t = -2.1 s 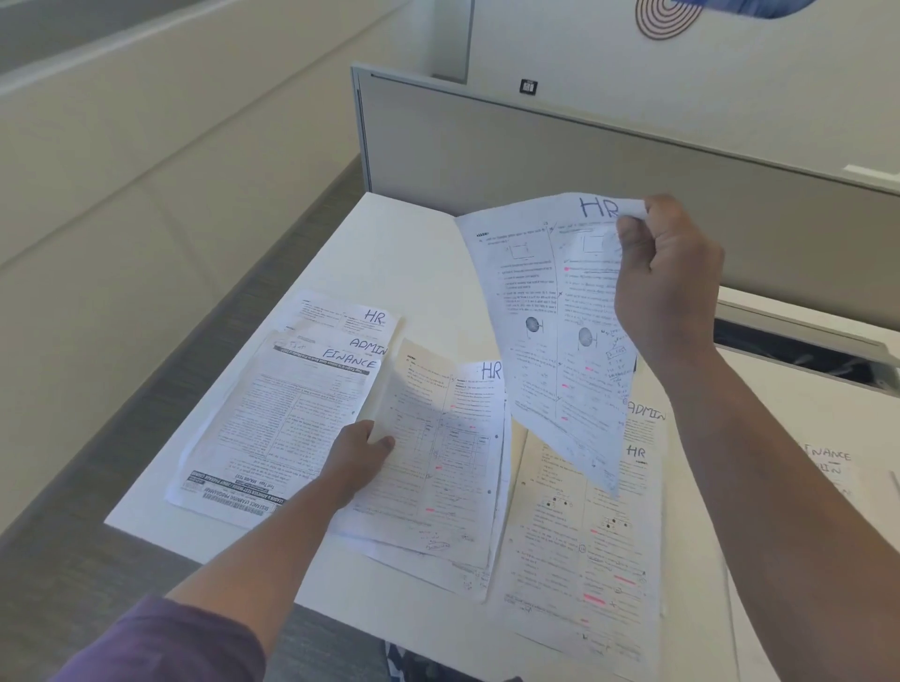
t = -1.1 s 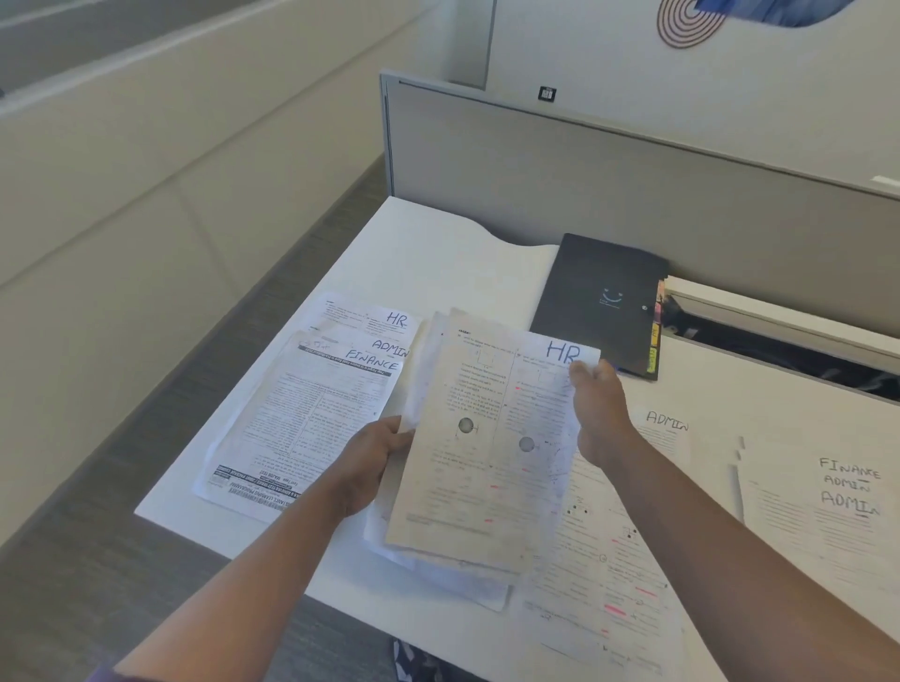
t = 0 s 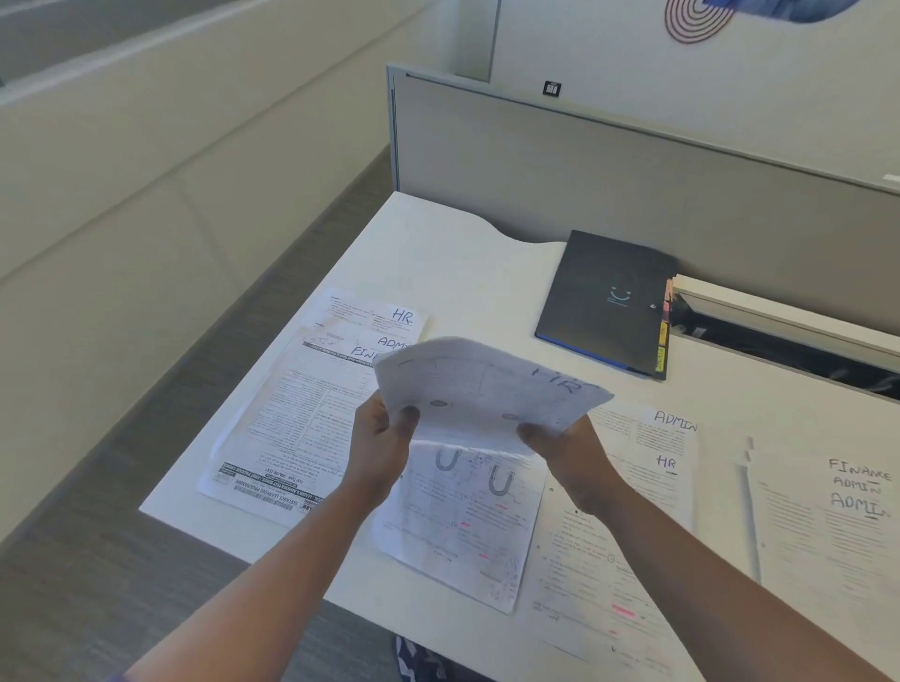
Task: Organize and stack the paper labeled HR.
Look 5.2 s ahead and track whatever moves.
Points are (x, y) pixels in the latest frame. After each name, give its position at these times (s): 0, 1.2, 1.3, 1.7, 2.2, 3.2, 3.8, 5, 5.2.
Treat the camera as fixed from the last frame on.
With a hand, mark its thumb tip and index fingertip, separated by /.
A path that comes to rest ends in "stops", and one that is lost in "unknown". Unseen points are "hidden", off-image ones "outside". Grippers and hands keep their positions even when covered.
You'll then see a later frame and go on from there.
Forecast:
stack of HR-labeled papers: (478, 398) (332, 398) (330, 396) (327, 395) (329, 394) (406, 370) (691, 448) (885, 491) outside
HR sheet with blue pen marks: (368, 316) (368, 316) (368, 316) (368, 308) (366, 300) (575, 326) (788, 441) hidden hidden
left hand: (413, 412)/(428, 399) (285, 391)/(294, 391) (286, 391)/(296, 391) (286, 391)/(296, 391) (287, 390)/(295, 390) (373, 357)/(382, 356) (664, 436)/(653, 422) (824, 476)/(796, 466) (882, 499)/(862, 480)
right hand: (516, 427)/(514, 397) (426, 345)/(430, 344) (419, 343)/(425, 341) (394, 329)/(401, 336) (416, 322)/(420, 335) (681, 289)/(665, 309) (865, 421)/(850, 434) outside outside

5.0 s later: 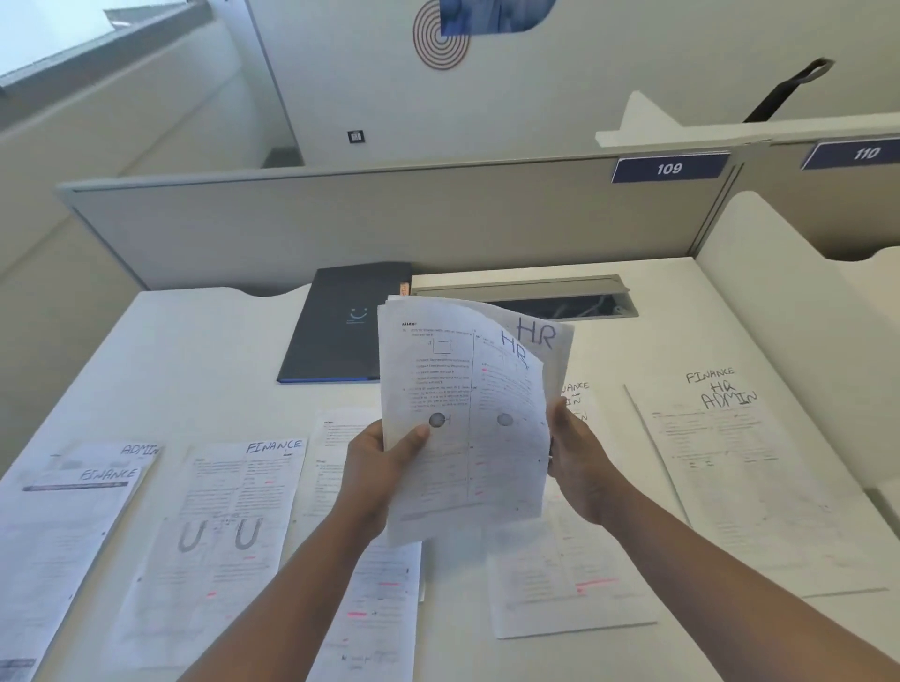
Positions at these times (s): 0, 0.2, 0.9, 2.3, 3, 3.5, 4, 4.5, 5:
stack of HR-labeled papers: (467, 419) (514, 416) (558, 442) (599, 481) (599, 481) (599, 481) (595, 489) (556, 481) (610, 477)
HR sheet with two text columns: (703, 392) (703, 392) (703, 392) (703, 392) (738, 425) (791, 409) (722, 384) (622, 483) hidden
left hand: (430, 425)/(426, 423) (471, 426)/(461, 416) (501, 468)/(519, 453) (550, 469)/(559, 465) (550, 467)/(556, 463) (550, 467)/(556, 464) (550, 468)/(558, 465) (553, 459)/(561, 462) (559, 466)/(561, 462)
right hand: (547, 399)/(508, 403) (564, 419)/(553, 407) (612, 458)/(609, 464) (787, 479)/(791, 459) (785, 453)/(804, 457) (874, 387)/(862, 388) (825, 360)/(813, 364) (694, 454)/(691, 461) (663, 458)/(660, 451)

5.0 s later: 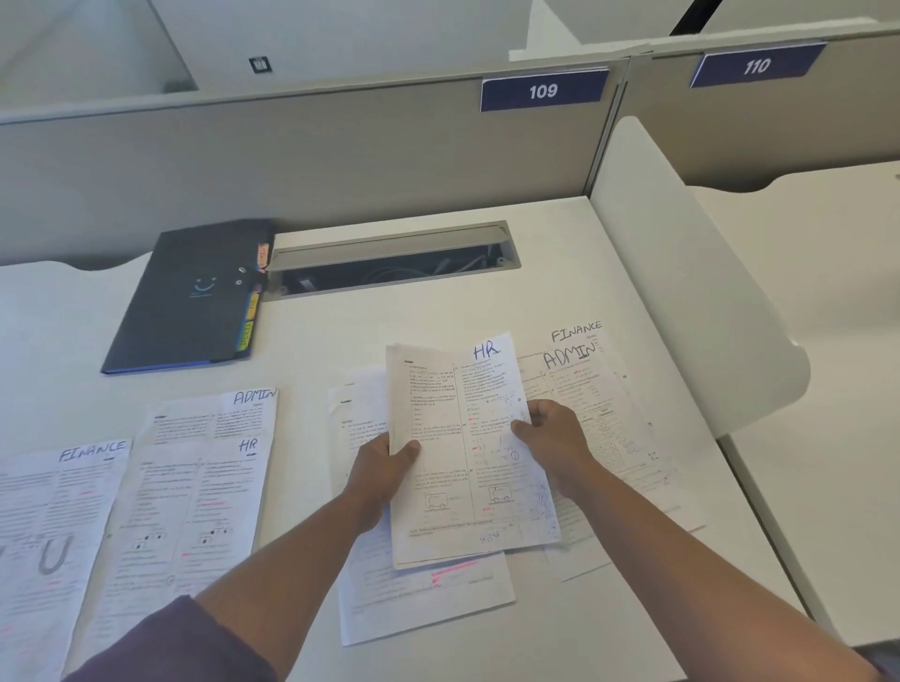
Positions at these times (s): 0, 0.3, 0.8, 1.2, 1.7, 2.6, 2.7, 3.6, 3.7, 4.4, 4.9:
stack of HR-labeled papers: (464, 450) (459, 444) (390, 389) (359, 430) (361, 436) (197, 559) (163, 567) (153, 597) (152, 596) (78, 562) (16, 526)
HR sheet with dot diagrams and pink highlights: (183, 537) (183, 537) (183, 537) (183, 537) (183, 537) hidden hidden (249, 484) (253, 486) (230, 487) (210, 463)
left hand: (413, 443)/(417, 438) (409, 439)/(416, 433) (311, 430)/(318, 406) (292, 469)/(302, 452) (320, 481)/(314, 449) (132, 558)/(143, 544) (90, 578)/(101, 565) (88, 595)/(99, 583) (88, 595)/(96, 586) (10, 565)/(11, 560) outside
right hand: (516, 426)/(514, 418) (508, 424)/(529, 391) (446, 413)/(440, 406) (426, 452)/(434, 450) (421, 456)/(418, 454) (253, 527)/(250, 531) (249, 517)/(257, 523) (239, 531)/(239, 542) (242, 525)/(236, 532) (256, 451)/(244, 456) (243, 418)/(227, 429)

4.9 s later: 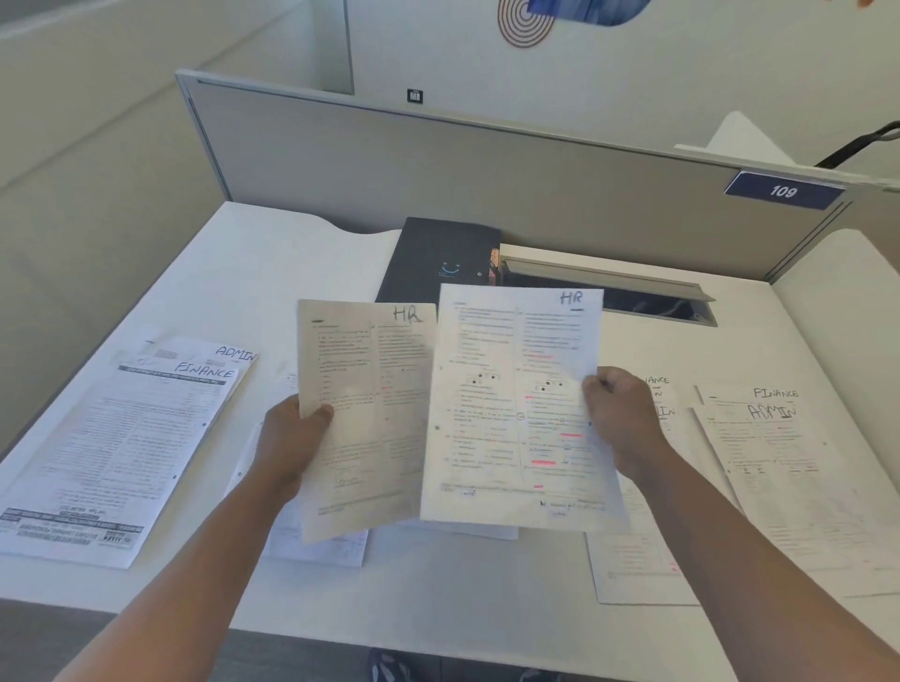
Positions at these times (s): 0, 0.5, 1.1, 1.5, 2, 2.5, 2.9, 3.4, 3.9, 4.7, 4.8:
stack of HR-labeled papers: (366, 415) (450, 430) (471, 404) (473, 407) (474, 364) (577, 388) (593, 422) (581, 443) (594, 421) (538, 392) (521, 383)
HR sheet with dot diagrams and pink highlights: (517, 411) (468, 420) hidden hidden hidden hidden hidden hidden hidden hidden hidden
left hand: (327, 406)/(335, 399) (387, 389)/(417, 401) (410, 414)/(430, 399) (418, 414)/(428, 408) (442, 404)/(437, 381) (455, 408)/(445, 389) (498, 422)/(500, 412) (499, 465)/(504, 446) (500, 411)/(510, 411) (482, 338)/(442, 306) (463, 348)/(455, 337)
right hand: (589, 380)/(574, 385) (530, 387)/(535, 381) (516, 422)/(514, 396) (512, 433)/(504, 415) (542, 448)/(537, 421) (653, 427)/(645, 403) (671, 435)/(669, 433) (652, 467)/(645, 453) (663, 437)/(658, 413) (594, 368)/(580, 367) (582, 364)/(568, 364)

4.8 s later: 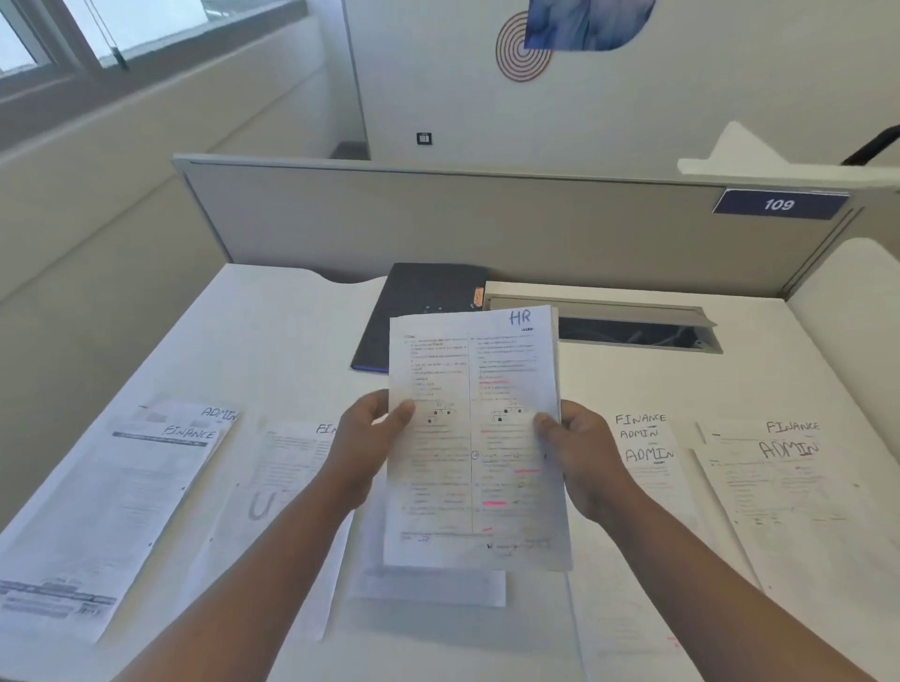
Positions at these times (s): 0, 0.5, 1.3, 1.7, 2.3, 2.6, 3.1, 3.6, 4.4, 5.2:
stack of HR-labeled papers: (475, 439) (447, 442) (425, 463) (425, 460) (423, 466) (420, 465) (411, 464) stops
left hand: (412, 405)/(409, 393) (383, 411)/(389, 406) (373, 428)/(370, 423) (374, 424)/(370, 418) (372, 420)/(366, 408) (365, 416)/(363, 416) (353, 415)/(346, 420) (349, 410)/(346, 397) (349, 422)/(350, 412) (353, 438)/(359, 426)
right hand: (539, 416)/(524, 416) (512, 431)/(501, 427) (496, 442)/(502, 432) (510, 436)/(503, 433) (490, 444)/(486, 443) (505, 438)/(489, 437) (502, 448)/(491, 436) (496, 447)/(488, 434) (494, 443)/(503, 426) (518, 431)/(536, 416)

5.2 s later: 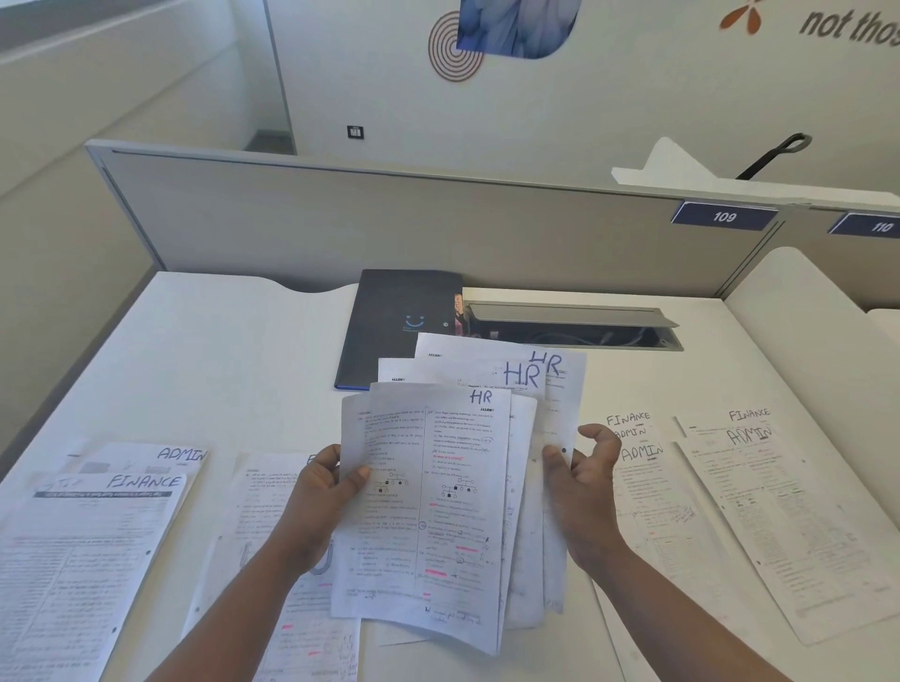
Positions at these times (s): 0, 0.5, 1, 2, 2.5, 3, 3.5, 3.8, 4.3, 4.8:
stack of HR-labeled papers: (443, 492) (443, 504) (449, 500) (476, 496) (538, 444) (563, 436) (550, 418) (538, 420) (506, 375) (539, 397)
left hand: (368, 471)/(371, 457) (369, 477)/(371, 459) (371, 482)/(369, 471) (406, 461)/(402, 454) (472, 408)/(474, 399) (474, 403)/(518, 411) (499, 424)/(510, 401) (505, 440)/(516, 416) (487, 422)/(480, 399) (485, 443)/(471, 424)
right hand: (552, 449)/(574, 433) (529, 455)/(514, 455) (537, 448)/(541, 466) (573, 460)/(568, 436) (589, 420)/(576, 406) (589, 437)/(586, 426) (586, 431)/(582, 418) (579, 447)/(575, 445) (602, 454)/(583, 438) (607, 440)/(599, 421)

